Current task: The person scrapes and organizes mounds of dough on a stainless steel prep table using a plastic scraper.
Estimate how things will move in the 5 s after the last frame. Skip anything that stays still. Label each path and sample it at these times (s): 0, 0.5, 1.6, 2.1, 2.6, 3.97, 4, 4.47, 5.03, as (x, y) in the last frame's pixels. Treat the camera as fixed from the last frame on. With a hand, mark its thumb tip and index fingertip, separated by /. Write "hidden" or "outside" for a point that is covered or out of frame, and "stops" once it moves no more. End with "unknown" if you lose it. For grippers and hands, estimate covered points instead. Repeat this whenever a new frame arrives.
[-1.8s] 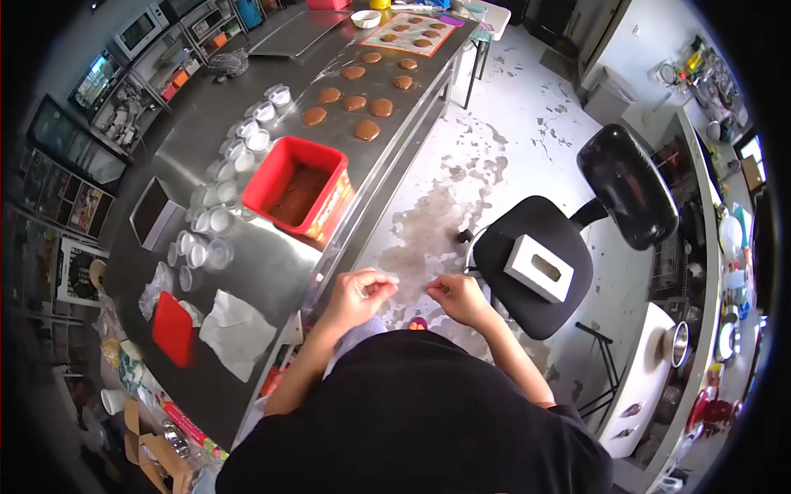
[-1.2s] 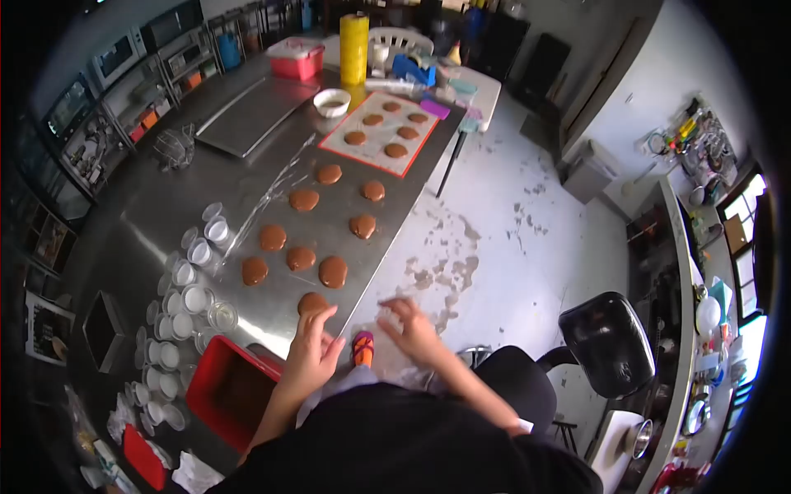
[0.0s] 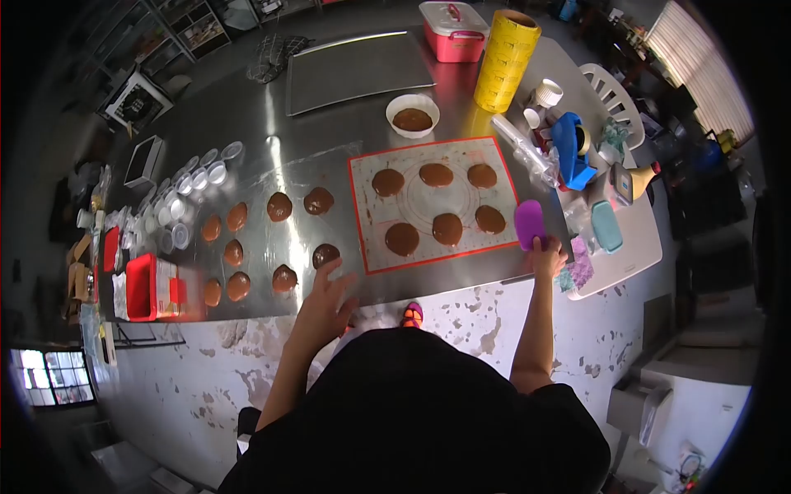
purple plastic scraper: (529, 225) (541, 246) (435, 217) (428, 219) (416, 225) (424, 211) (424, 210) (410, 214) (430, 214)
left hand: (353, 303)/(352, 276) (366, 311)/(366, 286) (318, 313)/(318, 293) (313, 295)/(316, 277) (314, 291)/(318, 273) (318, 296)/(321, 276) (319, 296)/(322, 276) unknown
right hand: (534, 240)/(551, 236) (541, 260)/(556, 266) (447, 220)/(449, 203) (444, 221)/(447, 207) (436, 229)/(439, 215) (444, 204)/(439, 190) (443, 204)/(439, 189) (418, 201)/(410, 192) (444, 202)/(437, 191)

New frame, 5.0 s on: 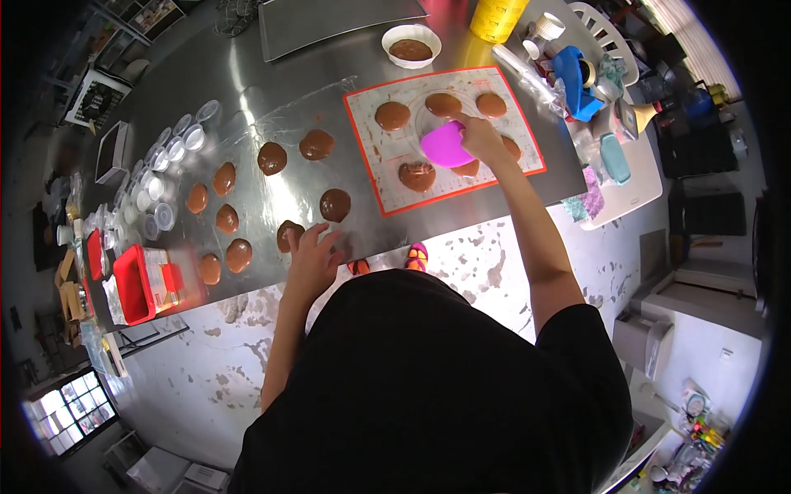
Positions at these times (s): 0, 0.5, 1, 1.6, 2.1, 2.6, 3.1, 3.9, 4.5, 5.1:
purple plastic scraper: (446, 146) (429, 150) (421, 172) (454, 179) (433, 174) (426, 143) (389, 157) (444, 145) (415, 143) (415, 136)
right hand: (461, 131)/(452, 120) (440, 140)/(432, 132) (447, 168)/(436, 162) (471, 165)/(471, 156) (453, 165)/(451, 155) (433, 125)/(427, 119) (380, 139)/(370, 142) (452, 133)/(446, 123) (413, 123)/(407, 118) (408, 122)/(397, 122)

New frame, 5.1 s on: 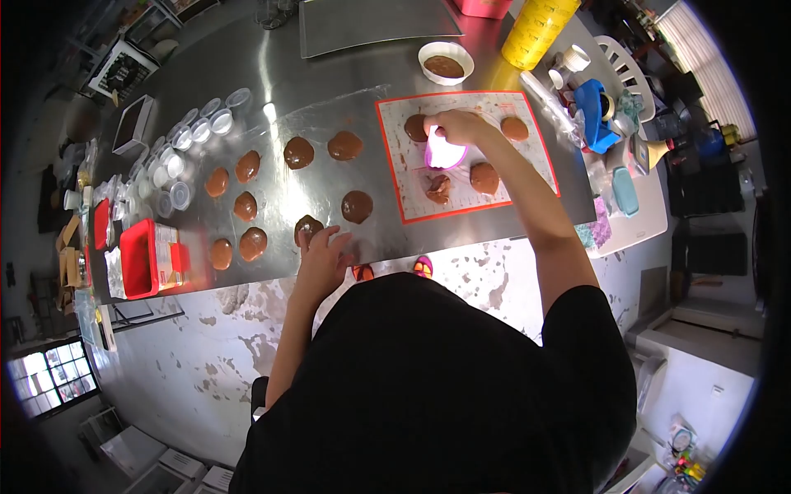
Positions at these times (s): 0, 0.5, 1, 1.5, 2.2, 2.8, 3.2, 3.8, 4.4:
purple plastic scraper: (442, 149) (454, 176) (428, 169) (442, 176) (465, 173) (455, 185) (461, 178) (474, 195) (452, 165)
left hand: (349, 258)/(349, 236) (359, 253)/(362, 231) (363, 251)/(366, 230) (359, 257)/(362, 236) (363, 256)/(368, 235) (361, 254)/(365, 235) (354, 252)/(359, 232) (350, 241)/(359, 223) (336, 238)/(344, 218)
right hand: (438, 135)/(427, 134) (462, 161)/(457, 154) (440, 155)/(430, 150) (454, 171)/(447, 163) (483, 170)/(481, 160) (471, 181)/(466, 171) (476, 178)/(472, 167) (494, 191)/(497, 183) (459, 146)/(455, 140)

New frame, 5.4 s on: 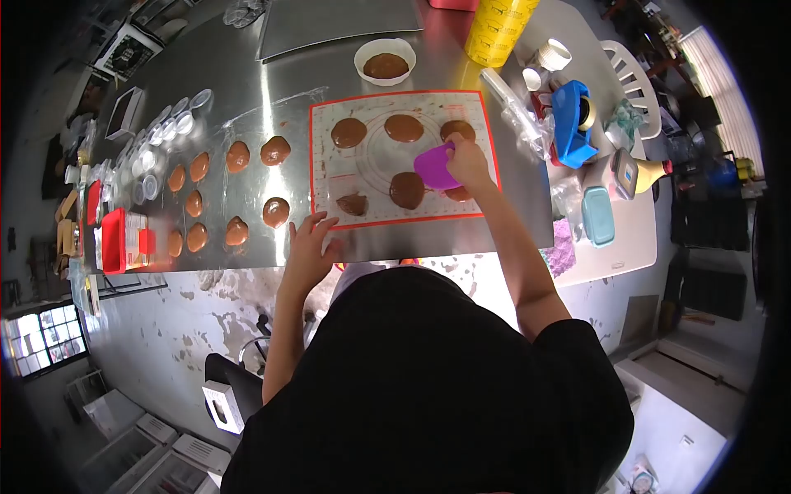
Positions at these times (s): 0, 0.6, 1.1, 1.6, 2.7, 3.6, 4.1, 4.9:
purple plastic scraper: (436, 167) (383, 177) (409, 193) (438, 172) (435, 182) (454, 185) (448, 184) (435, 201)
left hand: (338, 243)/(336, 221) (332, 234)/(333, 211) (324, 222)/(328, 198) (323, 222)/(329, 200) (322, 222)/(328, 201) (331, 222)/(338, 199) unknown
right hand: (450, 150)/(449, 142) (392, 165)/(379, 163) (440, 201)/(428, 194) (448, 153)/(448, 147) (453, 173)/(452, 167) (472, 173)/(474, 165) (461, 169)/(463, 162) (449, 192)/(452, 184)

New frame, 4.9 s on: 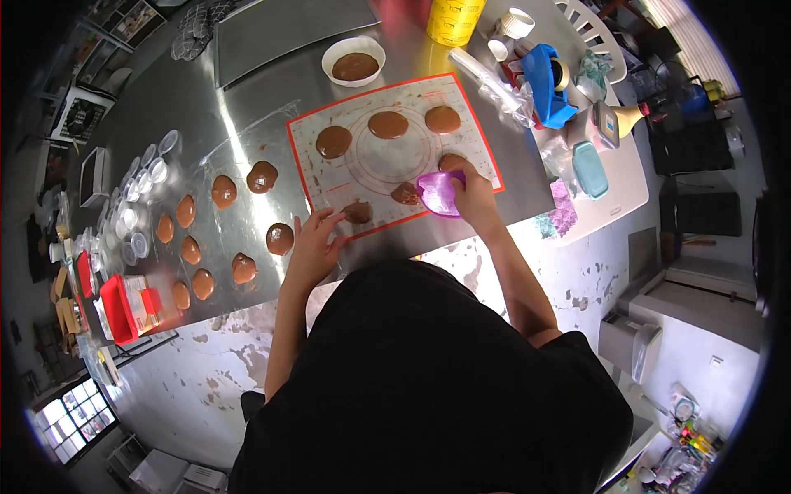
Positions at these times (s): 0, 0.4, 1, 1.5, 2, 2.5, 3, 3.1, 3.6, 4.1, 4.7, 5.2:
purple plastic scraper: (440, 193) (451, 177) (491, 170) (459, 140) (463, 174) (487, 150) (465, 144) (473, 133) (462, 144) (448, 159) (467, 177) (464, 176)
brown dough mound: (452, 163) (452, 163) (452, 163) (463, 168) (463, 167) (458, 171) (461, 171) (460, 170) (458, 172) (465, 171) stops
right hand: (452, 180)/(452, 172) (467, 167)/(470, 160) (506, 160)/(510, 155) (458, 122)/(451, 117) (490, 182)/(470, 178) (495, 133)/(494, 126) (467, 126)/(462, 119) (475, 117)/(470, 110) (460, 126)/(453, 122) (450, 147)/(440, 150) (489, 172)/(474, 167) (488, 173)/(471, 166)

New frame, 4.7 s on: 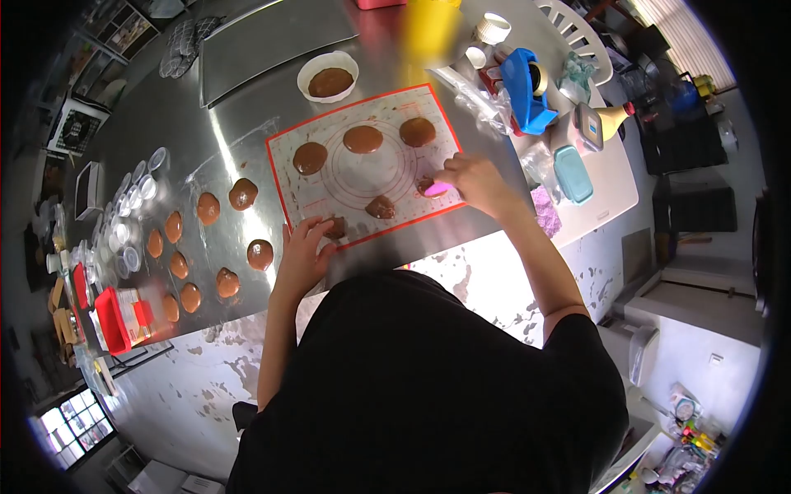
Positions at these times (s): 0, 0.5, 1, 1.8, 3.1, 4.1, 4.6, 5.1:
purple plastic scraper: (436, 189) (434, 189) (472, 167) (420, 166) (444, 192) (436, 119) (405, 110) (425, 115)
left hand: (331, 248)/(330, 224) (338, 249)/(339, 226) (335, 253)/(336, 231) (331, 259)/(330, 236) (338, 250)/(339, 227) (343, 231)/(339, 209) (349, 217)/(347, 194) (348, 217)/(348, 195)
right hand: (459, 184)/(443, 179) (458, 184)/(440, 179) (481, 149)/(479, 143) (416, 149)/(410, 146) (460, 184)/(456, 178) (448, 104)/(450, 101) (402, 100)/(395, 96) (431, 98)/(428, 91)

